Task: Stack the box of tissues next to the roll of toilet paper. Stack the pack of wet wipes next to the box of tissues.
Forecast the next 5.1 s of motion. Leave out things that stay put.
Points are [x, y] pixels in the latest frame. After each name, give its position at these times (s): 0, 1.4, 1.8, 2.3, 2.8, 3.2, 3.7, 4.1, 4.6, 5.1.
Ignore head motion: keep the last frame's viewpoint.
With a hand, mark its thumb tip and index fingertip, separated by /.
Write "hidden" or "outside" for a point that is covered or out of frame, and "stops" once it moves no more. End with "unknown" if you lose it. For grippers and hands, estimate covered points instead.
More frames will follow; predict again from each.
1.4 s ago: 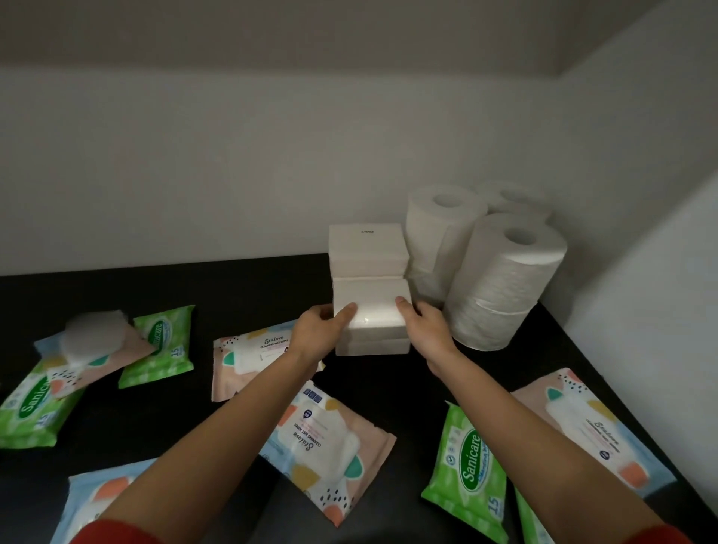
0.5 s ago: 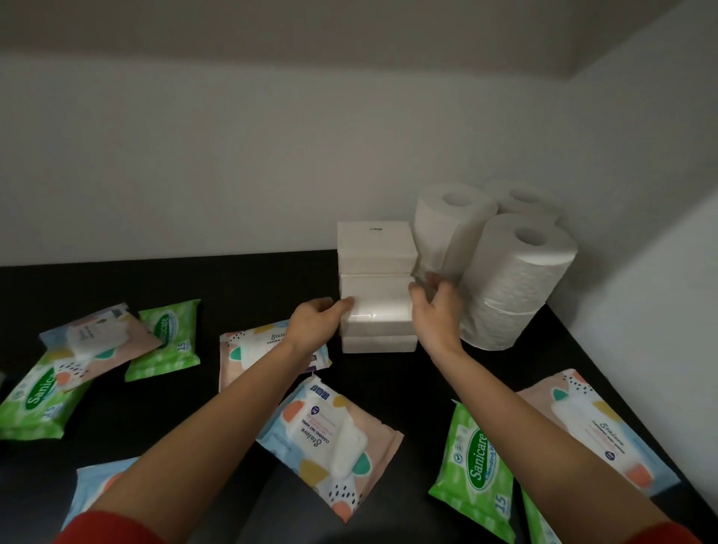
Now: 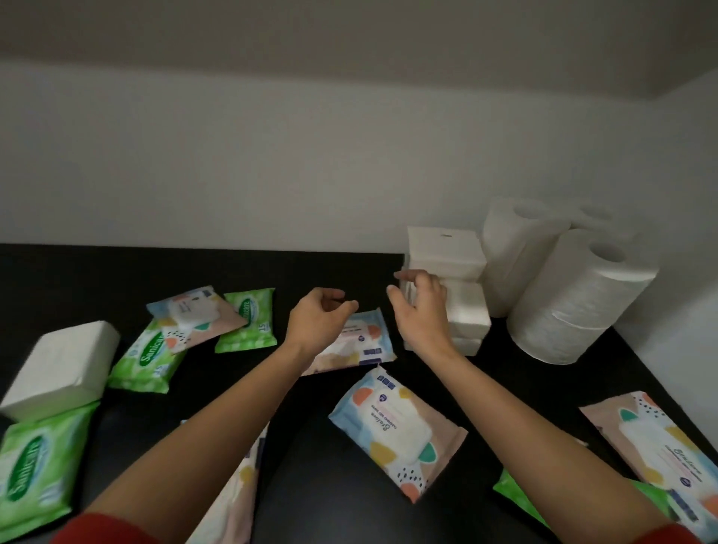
white tissue pack: [62, 369] [60, 326] [203, 330] [367, 296] [459, 277] [460, 287] [456, 288] [453, 288] [461, 287] [461, 287]
pink and blue wet wipes pack: [349, 343] [349, 343] [349, 343] [349, 343] [349, 343] [349, 343] [349, 343] [349, 343] [349, 343] [324, 340]
left hand: [354, 299]/[342, 289] [129, 338]/[96, 299] [233, 337]/[217, 290] [360, 289]/[329, 277] [435, 266]/[414, 273] [434, 273]/[414, 277] [432, 272]/[416, 283] [422, 268]/[411, 283] [370, 285]/[352, 282] [310, 330]/[297, 307]
right hand: [391, 285]/[394, 271] [178, 325]/[191, 313] [239, 298]/[261, 302] [399, 286]/[413, 277] [489, 276]/[490, 280] [489, 285]/[491, 278] [493, 281]/[485, 286] [493, 279]/[500, 279] [400, 274]/[416, 251] [327, 318]/[336, 290]

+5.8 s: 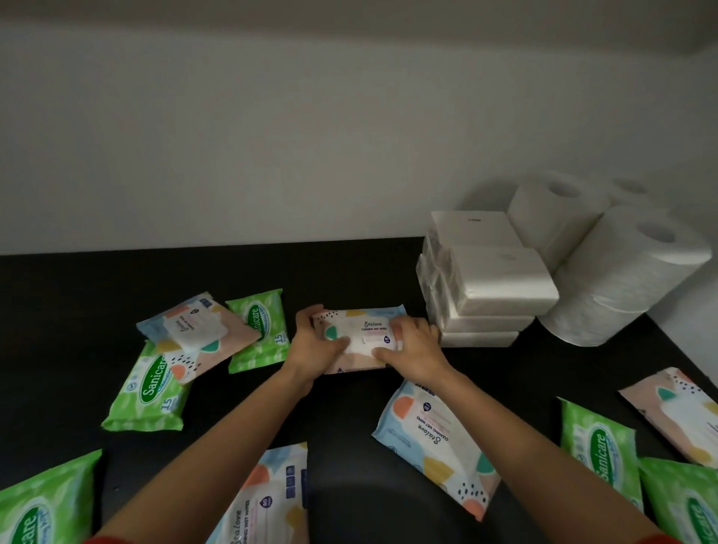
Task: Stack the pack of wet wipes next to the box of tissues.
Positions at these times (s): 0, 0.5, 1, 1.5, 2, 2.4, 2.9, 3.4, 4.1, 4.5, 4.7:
pink and blue wet wipes pack: [360, 338] [365, 293] [379, 289] [380, 290] stops
pink and blue wet wipes pack: [441, 445] [441, 445] [441, 445] [441, 445] [441, 445] [441, 445] [439, 439] [439, 440] [404, 421] [361, 347] [354, 334]
left hand: [345, 338]/[319, 306] [344, 293]/[332, 272] [360, 285]/[348, 267] [360, 292]/[341, 262] [365, 300]/[360, 273] [362, 313]/[352, 281] [392, 386]/[379, 350] [395, 419]/[390, 390] [357, 372]/[342, 352] [341, 362]/[338, 361] [337, 344]/[341, 335]
right hand: [372, 350]/[390, 320] [367, 318]/[379, 284] [367, 317]/[385, 284] [369, 316]/[384, 283] [369, 318]/[384, 284] [378, 331]/[387, 300] [408, 413]/[429, 356] [415, 435]/[444, 380] [385, 401]/[395, 382] [375, 330]/[382, 315] [366, 324]/[375, 307]

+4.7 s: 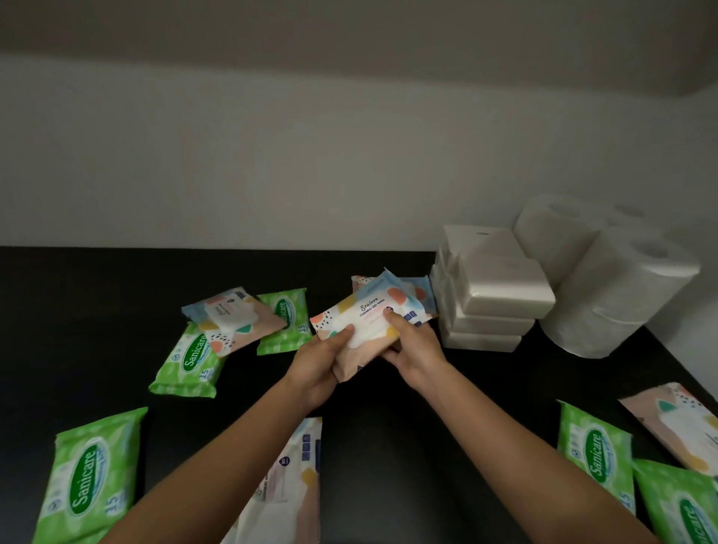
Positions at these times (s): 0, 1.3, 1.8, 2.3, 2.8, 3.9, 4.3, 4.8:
pink and blue wet wipes pack: [370, 322] [392, 295] [392, 298] [392, 300] [391, 301] [409, 296] stops
left hand: [355, 330]/[358, 325] [378, 275]/[371, 276] [367, 277]/[357, 275] [362, 276]/[353, 272] [360, 283]/[349, 277] [322, 280]/[315, 266] [264, 294]/[257, 278] [232, 297]/[221, 293]
right hand: [381, 314]/[390, 302] [383, 314]/[401, 279] [382, 317]/[402, 284] [383, 319]/[400, 282] [382, 321]/[399, 284] [343, 311]/[360, 281] [290, 322]/[297, 305] [268, 321]/[278, 312]

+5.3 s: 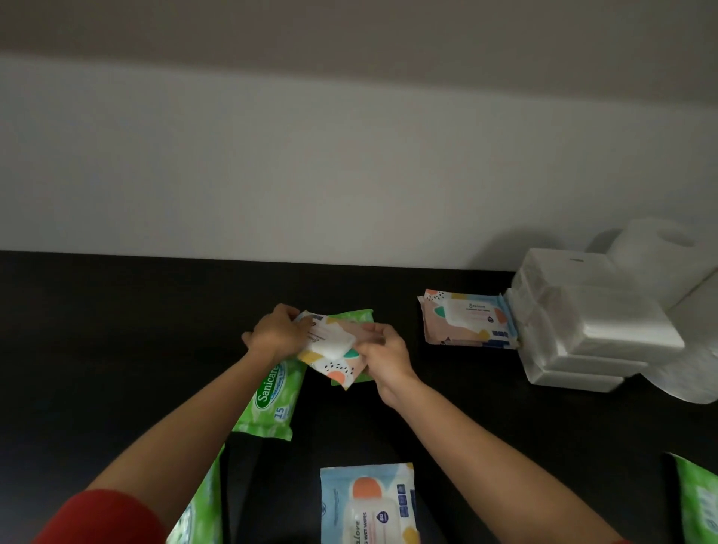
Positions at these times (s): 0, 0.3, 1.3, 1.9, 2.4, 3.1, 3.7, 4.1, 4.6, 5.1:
pink and blue wet wipes pack: [330, 344] [367, 337] [462, 338] [462, 328] [464, 312] [472, 305] [471, 312] stops
left hand: [309, 313]/[296, 314] [337, 311]/[335, 321] [439, 301]/[435, 301] [423, 288]/[420, 297] [456, 327]/[450, 318] [459, 309]/[449, 311] [441, 303]/[431, 310] [429, 311]/[423, 309] [430, 314]/[422, 309] [427, 335]/[417, 327]
right hand: [356, 344]/[362, 323] [405, 328]/[405, 311] [486, 327]/[491, 305] [463, 330]/[465, 312] [459, 324]/[463, 315] [475, 326]/[483, 300] [472, 337]/[483, 302] [474, 339]/[479, 304] [470, 339]/[479, 302] [456, 352]/[457, 318]

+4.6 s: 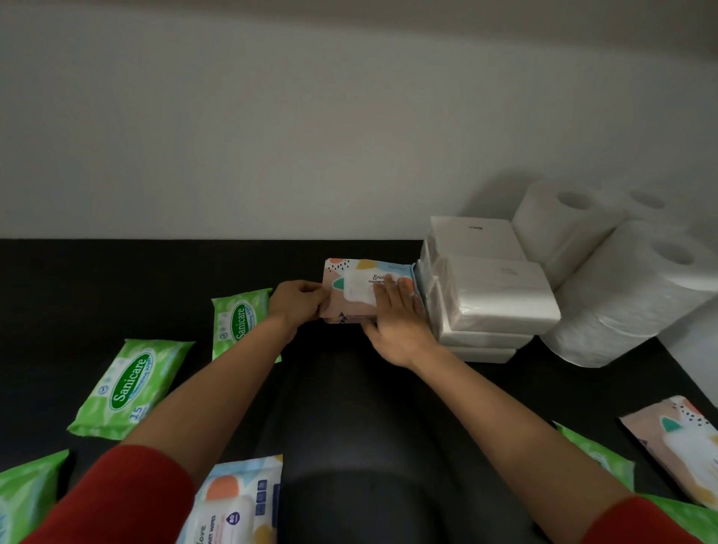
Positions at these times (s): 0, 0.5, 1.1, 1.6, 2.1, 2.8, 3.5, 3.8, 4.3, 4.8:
pink and blue wet wipes pack: [236, 505] [236, 505] outside outside [221, 540] [334, 392] [362, 357] [366, 356] stops
left hand: [325, 292]/[321, 286] [305, 318]/[300, 308] [236, 467]/[233, 430] [216, 487]/[207, 440] [225, 445]/[213, 408] [308, 390]/[301, 373] [336, 347]/[313, 328] [342, 345]/[309, 328] [348, 346]/[311, 330] [333, 340]/[317, 333]
right hand: [363, 317]/[378, 277] [331, 335]/[337, 297] [250, 489]/[263, 440] [237, 487]/[257, 451] [295, 426]/[289, 432] [392, 379]/[387, 376] [363, 388]/[380, 340] [379, 378]/[390, 333] [387, 375]/[398, 331] [375, 375]/[392, 333]

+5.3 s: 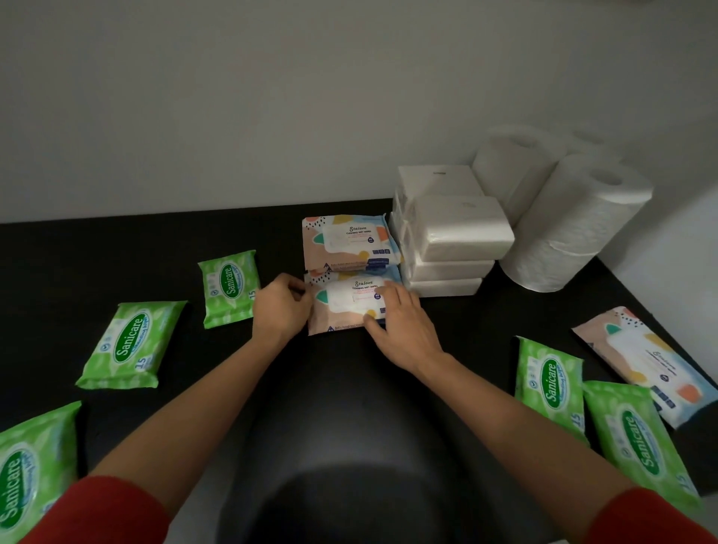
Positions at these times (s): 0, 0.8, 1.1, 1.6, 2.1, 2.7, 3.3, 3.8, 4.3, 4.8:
pink and blue wet wipes pack: [645, 362] [645, 362] [645, 362] [652, 361] [643, 362] [645, 320] [471, 334] [356, 322] [345, 301] [349, 301]
left hand: [309, 290]/[302, 285] [417, 347]/[403, 321] [527, 351]/[510, 332] [610, 346]/[581, 316] [619, 340]/[579, 318] [627, 319]/[615, 309] [453, 339]/[441, 321] [328, 325]/[330, 311] [315, 300]/[314, 291] [318, 306]/[318, 299]
right hand: [365, 313]/[376, 283] [452, 351]/[463, 327] [566, 357]/[575, 335] [667, 379]/[699, 356] [644, 378]/[672, 357] [641, 341]/[707, 310] [484, 339]/[498, 312] [373, 327]/[410, 279] [363, 314]/[369, 288] [349, 322]/[361, 281]

